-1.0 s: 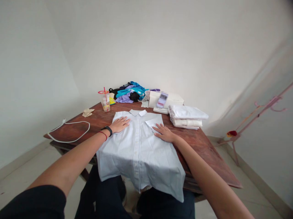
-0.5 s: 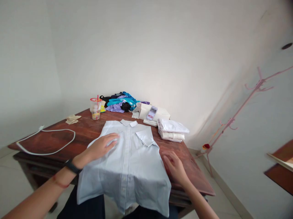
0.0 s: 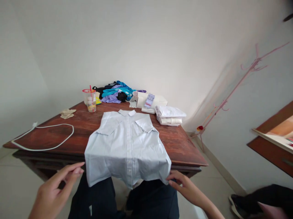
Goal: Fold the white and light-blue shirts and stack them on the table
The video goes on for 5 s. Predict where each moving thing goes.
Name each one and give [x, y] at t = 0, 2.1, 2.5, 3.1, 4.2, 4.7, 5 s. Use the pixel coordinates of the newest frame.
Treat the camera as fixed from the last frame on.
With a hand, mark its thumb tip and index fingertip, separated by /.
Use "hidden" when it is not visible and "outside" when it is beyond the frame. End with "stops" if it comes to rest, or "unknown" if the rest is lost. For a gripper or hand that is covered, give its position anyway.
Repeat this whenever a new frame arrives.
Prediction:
light-blue button-up shirt: [128, 147] [116, 150] [114, 149] [115, 138] [124, 124] stops
right hand: [169, 181]/[166, 181] [115, 120]/[118, 123] [116, 127]/[118, 124] [124, 150]/[120, 136] [135, 148]/[126, 137] [135, 145]/[133, 147] [134, 132]/[130, 137]

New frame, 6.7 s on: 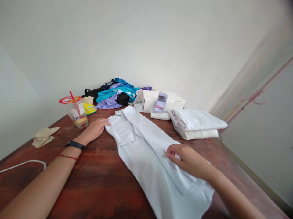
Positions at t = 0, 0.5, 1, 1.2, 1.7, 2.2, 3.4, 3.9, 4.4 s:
light-blue button-up shirt: [153, 155] [154, 154] [159, 164] [159, 161] [165, 164] [160, 165] [182, 183] [153, 182] [152, 168]
left hand: [104, 127]/[111, 126] [103, 124]/[107, 124] [103, 120]/[107, 119] [113, 120]/[115, 112] [129, 127]/[131, 122] [146, 159]/[147, 142] [144, 137]/[147, 128] unknown
right hand: [166, 155]/[168, 159] outside/[160, 208] [252, 206]/[239, 191] [221, 175]/[213, 167] [222, 178]/[216, 177] outside/[186, 187] outside unknown

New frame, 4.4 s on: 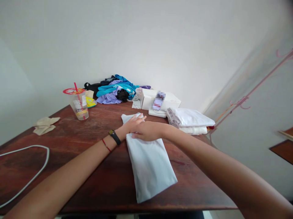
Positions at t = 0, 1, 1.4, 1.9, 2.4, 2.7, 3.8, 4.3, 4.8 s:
light-blue button-up shirt: [149, 157] [144, 156] [146, 163] [145, 163] [148, 144] [147, 145] [144, 148] stops
left hand: [145, 128]/[147, 123] [152, 145]/[157, 138] [150, 150]/[159, 143] [142, 152]/[151, 152] unknown
right hand: [133, 137]/[133, 137] outside/[149, 175] [161, 212]/[154, 190] [173, 198]/[156, 181] [143, 125]/[141, 121] [139, 125]/[138, 120] [140, 133]/[136, 129] [145, 131]/[141, 126] [145, 131]/[142, 126]

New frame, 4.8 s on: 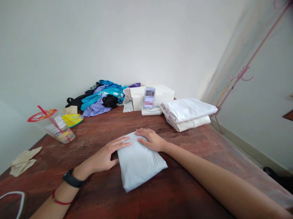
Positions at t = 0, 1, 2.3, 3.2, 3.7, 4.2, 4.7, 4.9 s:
light-blue button-up shirt: [140, 161] [140, 151] [125, 137] [124, 136] [128, 126] [113, 110] [115, 121] [115, 121]
left hand: [120, 157]/[132, 144] [125, 149]/[131, 141] [118, 141]/[120, 130] [120, 145]/[122, 130] [106, 131]/[118, 128] [85, 132]/[101, 127] [75, 131]/[82, 124] [100, 132]/[102, 126]
right hand: [138, 140]/[134, 134] [144, 135]/[138, 130] [139, 143]/[133, 132] [131, 159]/[122, 134] [134, 138]/[127, 128] [118, 109]/[114, 105] [101, 147]/[98, 152] [112, 162]/[113, 166]

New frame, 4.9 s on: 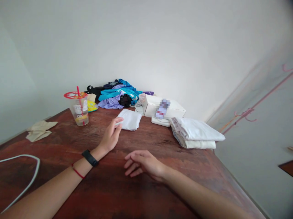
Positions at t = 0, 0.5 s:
left hand: [122, 124]/[124, 119] [140, 141]/[143, 138]
right hand: [130, 154]/[126, 159] [173, 155]/[163, 153]

